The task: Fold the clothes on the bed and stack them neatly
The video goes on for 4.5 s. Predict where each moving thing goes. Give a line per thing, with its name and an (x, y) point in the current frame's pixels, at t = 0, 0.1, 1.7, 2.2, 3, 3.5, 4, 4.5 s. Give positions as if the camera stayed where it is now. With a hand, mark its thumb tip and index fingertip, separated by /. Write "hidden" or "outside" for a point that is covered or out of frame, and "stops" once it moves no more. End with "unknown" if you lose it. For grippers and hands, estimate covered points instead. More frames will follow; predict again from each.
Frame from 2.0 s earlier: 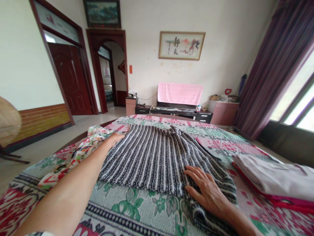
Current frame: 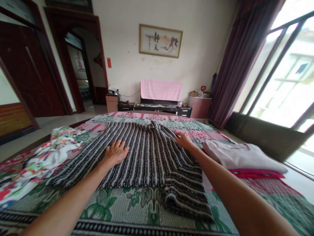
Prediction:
right hand: (176, 137)/(174, 134) (177, 136)/(175, 133) (169, 132)/(170, 133) (170, 132)/(172, 131) (183, 143)/(187, 144) (189, 145)/(190, 147) (159, 153)/(158, 144) (161, 146)/(163, 138)

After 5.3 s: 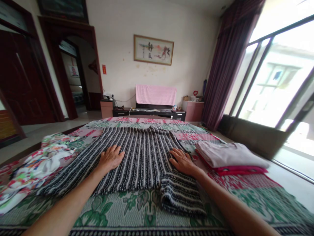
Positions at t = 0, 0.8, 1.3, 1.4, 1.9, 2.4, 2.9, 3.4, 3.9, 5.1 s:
black and white striped knit sweater: (137, 156) (137, 156) (137, 156) (137, 156) (134, 154) (135, 155) (133, 155) (134, 154) (134, 146) (133, 145)
left hand: (123, 151)/(120, 148) (115, 174)/(115, 164) (100, 172)/(101, 167) (85, 173)/(90, 171) (55, 198)/(70, 189) (50, 196)/(70, 189) (60, 190)/(71, 188) (68, 172)/(77, 170) (87, 147)/(82, 146) (71, 158)/(71, 162)
right hand: (170, 159)/(169, 152) (160, 171)/(157, 156) (157, 191)/(153, 171) (159, 187)/(154, 172) (199, 184)/(184, 182) (200, 189)/(185, 180) (198, 188)/(186, 184) (185, 168)/(182, 172) (175, 141)/(174, 147) (173, 149)/(172, 146)

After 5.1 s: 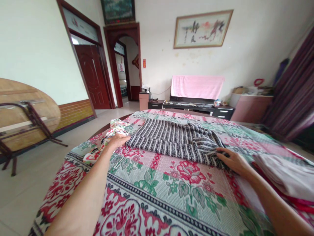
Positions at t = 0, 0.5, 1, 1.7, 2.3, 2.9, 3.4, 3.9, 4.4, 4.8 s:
right hand: (217, 154)/(215, 150) (218, 151)/(214, 147) (223, 156)/(214, 146) (218, 151)/(214, 146) (221, 154)/(213, 149) (222, 155)/(214, 148) (223, 154)/(217, 147) (230, 153)/(224, 152) (217, 164)/(212, 162) (228, 167)/(221, 169)

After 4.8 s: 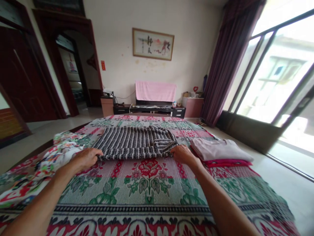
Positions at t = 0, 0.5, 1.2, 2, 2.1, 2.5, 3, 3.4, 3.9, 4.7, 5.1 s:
black and white striped knit sweater: (136, 142) (135, 152) stops
right hand: (175, 154)/(171, 157) (172, 149)/(168, 150) (165, 147)/(162, 144) (156, 149)/(156, 146) (160, 148)/(158, 143) (165, 148)/(164, 144) (151, 153)/(150, 148) (159, 147)/(157, 143) (165, 153)/(165, 146) (155, 156)/(153, 150) (157, 148)/(155, 146)

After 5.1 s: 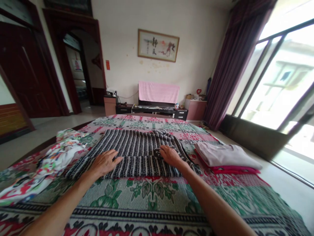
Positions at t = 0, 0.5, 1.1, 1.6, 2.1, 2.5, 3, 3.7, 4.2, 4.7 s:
left hand: (120, 158)/(119, 152) (106, 149)/(106, 146) (104, 149)/(103, 147) (105, 149)/(104, 147) (105, 149)/(104, 147) (104, 149)/(103, 149) (95, 145)/(95, 141) (94, 147)/(99, 142) (94, 148)/(97, 144) (105, 151)/(106, 148)
right hand: (160, 150)/(158, 148) (167, 137)/(165, 134) (164, 132)/(162, 129) (160, 133)/(158, 131) (164, 129)/(162, 128) (172, 144)/(170, 145) (167, 141)/(165, 139) (172, 145)/(168, 144) (176, 142)/(171, 142) (180, 140)/(177, 137)

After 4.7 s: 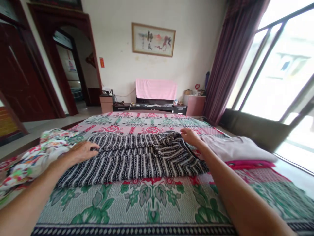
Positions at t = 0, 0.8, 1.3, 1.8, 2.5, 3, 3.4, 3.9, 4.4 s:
right hand: (183, 135)/(179, 132) (173, 140)/(172, 141) (173, 144)/(171, 142) unknown

